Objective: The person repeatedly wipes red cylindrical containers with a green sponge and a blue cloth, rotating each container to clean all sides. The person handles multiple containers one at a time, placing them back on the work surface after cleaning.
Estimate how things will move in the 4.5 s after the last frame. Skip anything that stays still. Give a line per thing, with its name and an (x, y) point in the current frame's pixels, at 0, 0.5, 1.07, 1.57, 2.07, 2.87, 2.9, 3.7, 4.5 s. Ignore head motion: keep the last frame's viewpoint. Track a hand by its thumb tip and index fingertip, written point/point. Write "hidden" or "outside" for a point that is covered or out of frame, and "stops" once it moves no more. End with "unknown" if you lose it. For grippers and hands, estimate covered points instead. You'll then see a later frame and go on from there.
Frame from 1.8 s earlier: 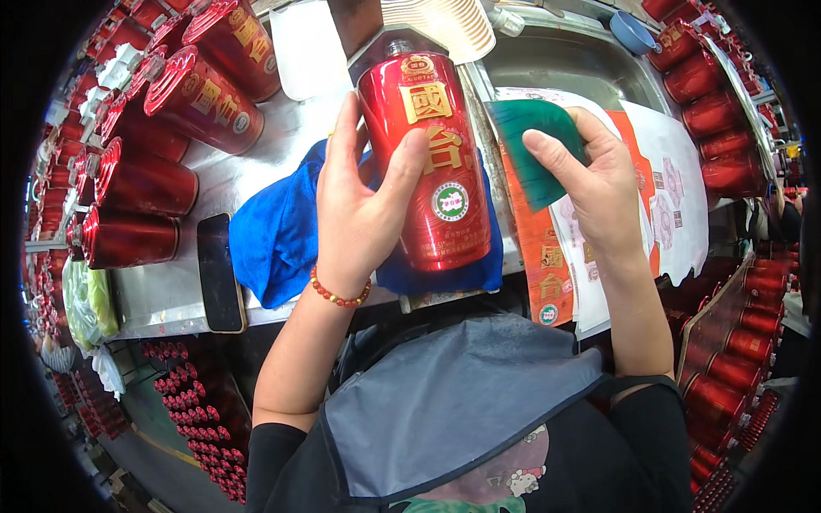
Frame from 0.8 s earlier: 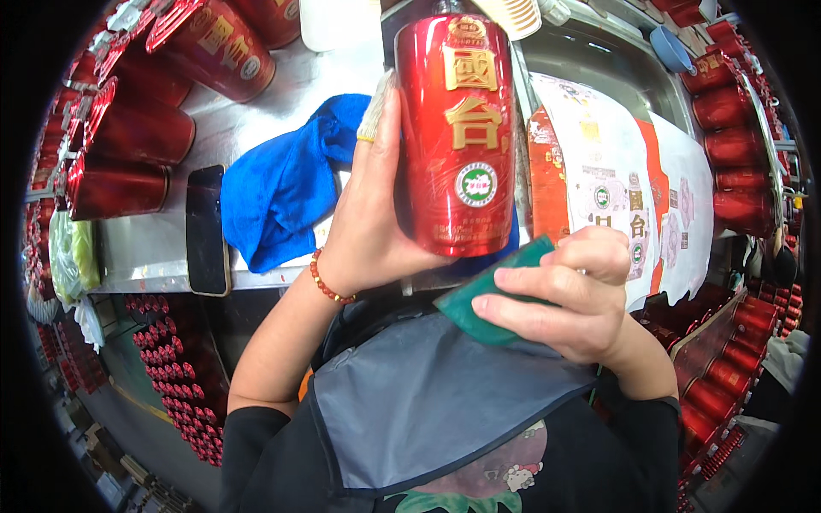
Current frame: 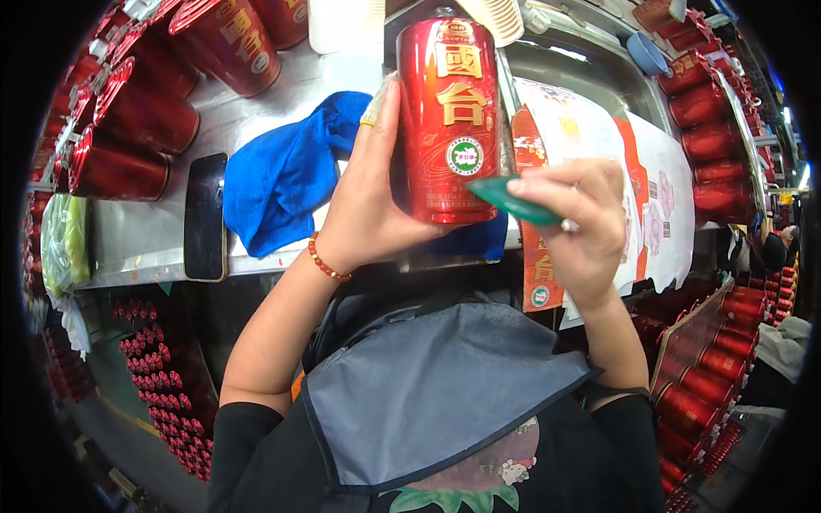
red bottle with gold lettering: (449, 122) (458, 123) (458, 121) (457, 118) (456, 129) (429, 123) (429, 123) (429, 123) (440, 118)
flat green scraper pad: (513, 201) (527, 214) (448, 265) (456, 211) (496, 70) (452, 308) (458, 313) (661, 207) (664, 135)
crumpled blue cloth: (285, 177) (285, 177) (285, 177) (285, 177) (285, 177) (317, 162) (319, 162) (277, 163) (257, 184)
left hand: (459, 217)/(399, 80) (462, 209)/(418, 87) (463, 202)/(428, 99) (453, 221)/(411, 102) (436, 238)/(409, 112) (305, 187)/(305, 132) (296, 182)/(300, 132) (215, 153)/(232, 126) (443, 228)/(471, 152)
right hand: (529, 222)/(511, 197) (517, 243)/(493, 198) (498, 237)/(453, 203) (492, 190)/(463, 170) (493, 120)/(469, 98) (469, 249)/(435, 215) (475, 277)/(441, 238) (641, 179)/(650, 161) (647, 106)/(650, 106)

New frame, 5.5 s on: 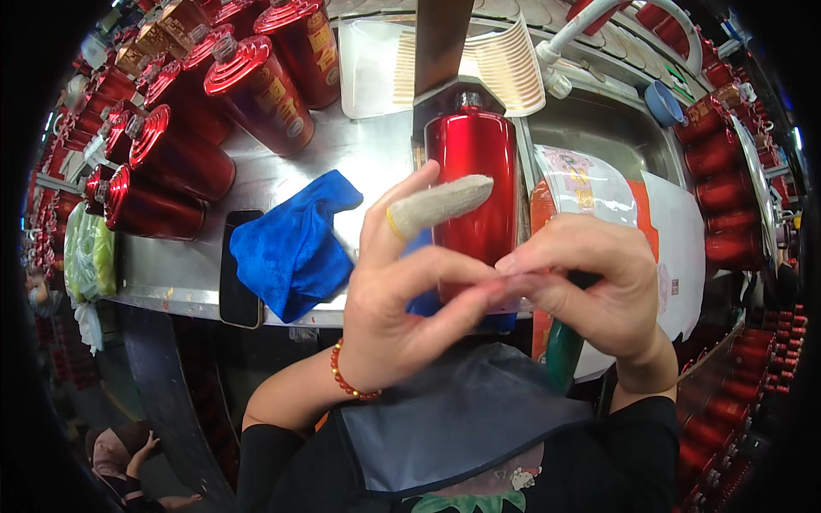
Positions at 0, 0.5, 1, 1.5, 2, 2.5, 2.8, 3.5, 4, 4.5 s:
flat green scraper pad: (562, 346) (569, 326) (543, 280) (560, 276) (543, 297) (555, 290) (551, 294) (542, 320) (550, 304) (548, 303)
clear decal with gold print: (516, 285) (501, 247) (482, 206) (486, 215) (485, 197) (479, 209) stops
left hand: (489, 308)/(487, 269) (468, 260)/(457, 254) (468, 204)/(442, 164) (488, 148)/(430, 107) (478, 198)/(420, 139) (461, 213)/(438, 158) (455, 209)/(446, 161) (468, 217)/(440, 161) (463, 225)/(439, 164) (464, 227)/(446, 166)
right hand: (514, 289)/(507, 266) (526, 260)/(514, 230) (515, 212)/(513, 155) (521, 204)/(528, 155) (499, 236)/(502, 173) (517, 221)/(500, 191) (515, 227)/(497, 189) (492, 273)/(498, 192) (508, 243)/(496, 193) (509, 245)/(494, 196)

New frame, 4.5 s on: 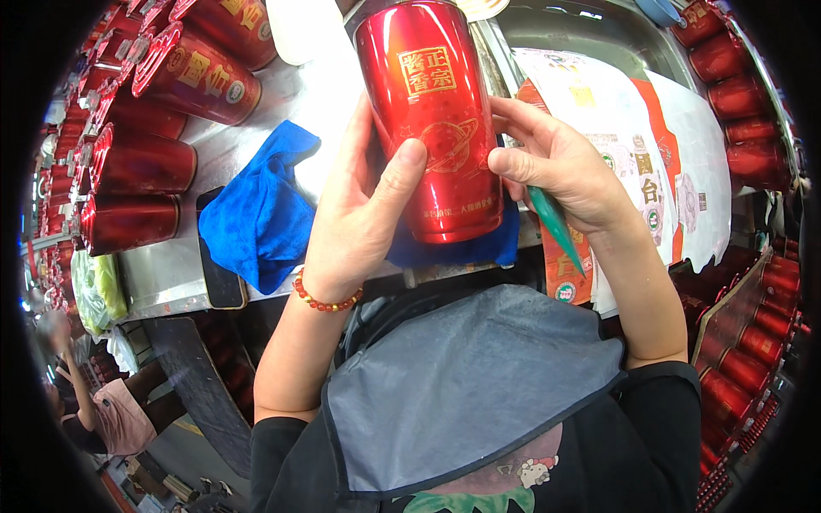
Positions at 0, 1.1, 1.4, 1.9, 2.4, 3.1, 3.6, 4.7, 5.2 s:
red bottle with gold lettering: (431, 122) (431, 117) (432, 119) (433, 122) (432, 115) (435, 120) (427, 121) (422, 117) (426, 94)
flat green scraper pad: (554, 226) (554, 123) (531, 80) (415, 74) (538, 43) (531, 135) (505, 202) (465, 289) (422, 130)
clear decal with gold print: (440, 122) (442, 124) (441, 125) (438, 129) (442, 119) (445, 120) (464, 122) (439, 120) (441, 179)
left hand: (423, 144)/(397, 83) (428, 152)/(398, 91) (433, 160)/(390, 96) (436, 162)/(387, 97) (465, 274)/(365, 104) (457, 225)/(379, 106) (459, 215)/(374, 99) (454, 236)/(380, 116) (374, 244)/(307, 141)
right hand: (487, 156)/(467, 107) (561, 68)/(523, 74) (530, 83)/(511, 33) (436, 42)/(414, 7) (525, 80)/(515, 39) (548, 166)/(533, 137) (524, 236)/(487, 202) (507, 188)/(473, 184) (440, 76)/(416, 51)

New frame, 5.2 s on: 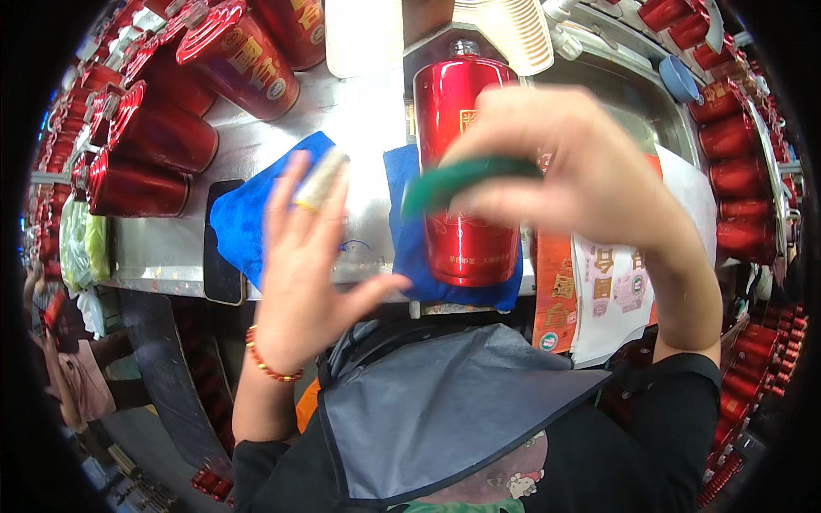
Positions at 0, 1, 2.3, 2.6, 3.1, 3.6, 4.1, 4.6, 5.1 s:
flat green scraper pad: (464, 180) (656, 187) (563, 114) (622, 149) (674, 320) (583, 372) (529, 386) (571, 345) (576, 321)
crumpled blue cloth: (254, 212) (444, 184) (273, 217) stops
clear decal with gold print: (472, 228) hidden (444, 153) hidden hidden hidden hidden hidden hidden
thin gold strip: hidden hidden hidden (562, 78) (594, 233) (527, 274) (449, 296) (489, 282) (494, 267)
left hand: (383, 269)/(345, 158) (505, 307)/(511, 288) (481, 294)/(453, 177) (456, 303)/(404, 177) (600, 261)/(621, 189) (521, 325)/(525, 311) (465, 348)/(468, 335) (446, 284)/(437, 278) (443, 274)/(430, 279)
right hand: (493, 134)/(477, 105) (664, 185)/(659, 156) (556, 68)/(558, 78) (611, 86)/(603, 87) (652, 243)/(642, 220) (541, 348)/(537, 259) (485, 355)/(479, 332) (534, 294)/(534, 292) (540, 267)/(543, 272)

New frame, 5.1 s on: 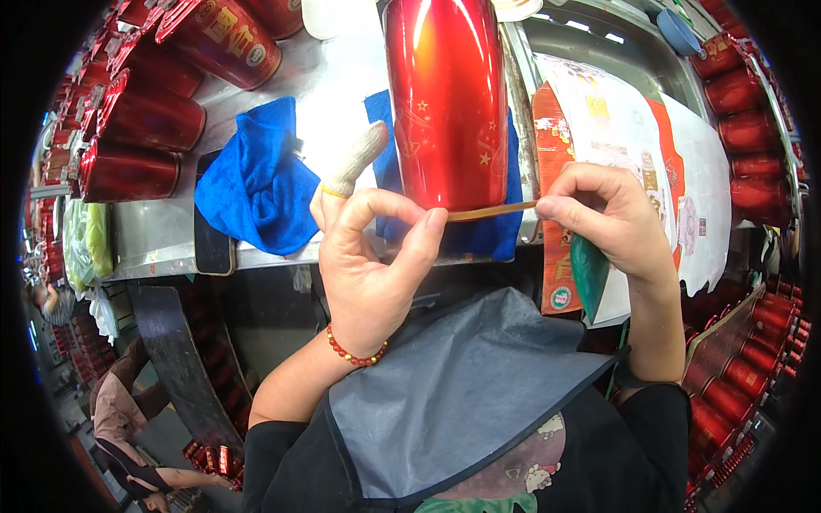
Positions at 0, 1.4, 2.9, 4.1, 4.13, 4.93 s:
red bottle with gold lettering: (448, 100) (448, 100) (455, 111) (446, 106) (449, 103) (451, 118)
flat green scraper pad: (589, 269) (588, 264) (596, 309) (567, 270) stops
left hand: (435, 220)/(420, 225) (433, 239)/(403, 173) (449, 212)/(419, 123) (472, 247)/(497, 225) (477, 242)/(506, 216) (439, 258)/(448, 231)
right hand: (543, 210)/(547, 217) (539, 206)/(546, 216) (541, 238)/(552, 241) (514, 211)/(520, 214) stops

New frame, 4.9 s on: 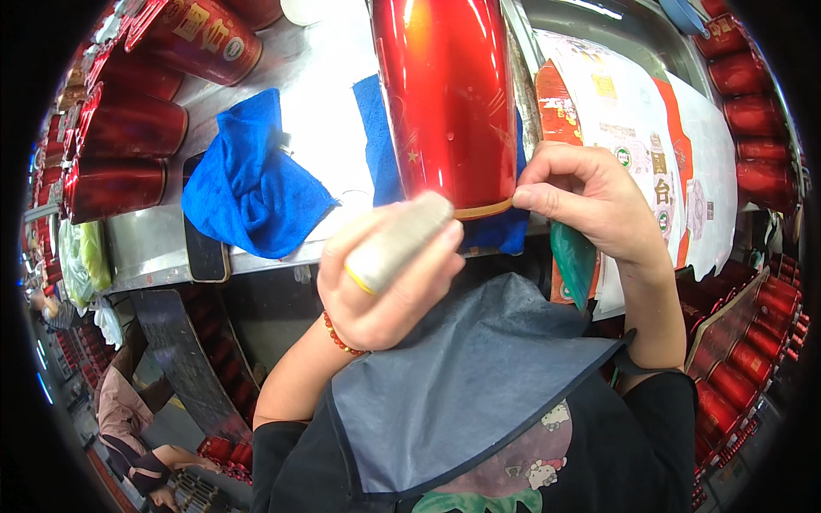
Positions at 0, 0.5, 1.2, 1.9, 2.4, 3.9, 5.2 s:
red bottle with gold lettering: (449, 103) (449, 99) (445, 101) (436, 97) (432, 96) (437, 82) (459, 87)
flat green scraper pad: (573, 260) (578, 260) (573, 253) (563, 250) (561, 249) (555, 82) (572, 108)
clear decal with gold print: hidden hidden (438, 87) (412, 87) (400, 89) hidden hidden
thin gold strip: (485, 210) (480, 208) (462, 209) (480, 208) (465, 210) (479, 202) (484, 205)
left hand: (441, 252)/(450, 226) (449, 202)/(450, 119) (431, 219)/(370, 115) (466, 205)/(373, 93) (421, 257)/(434, 230) (428, 250)/(452, 234) (434, 246)/(441, 226)
right hand: (517, 202)/(521, 200) (522, 200)/(526, 205) (515, 182)/(514, 173) (503, 186)/(494, 154) (502, 187)/(496, 158) (474, 40)/(453, 38) (478, 46)/(462, 34)

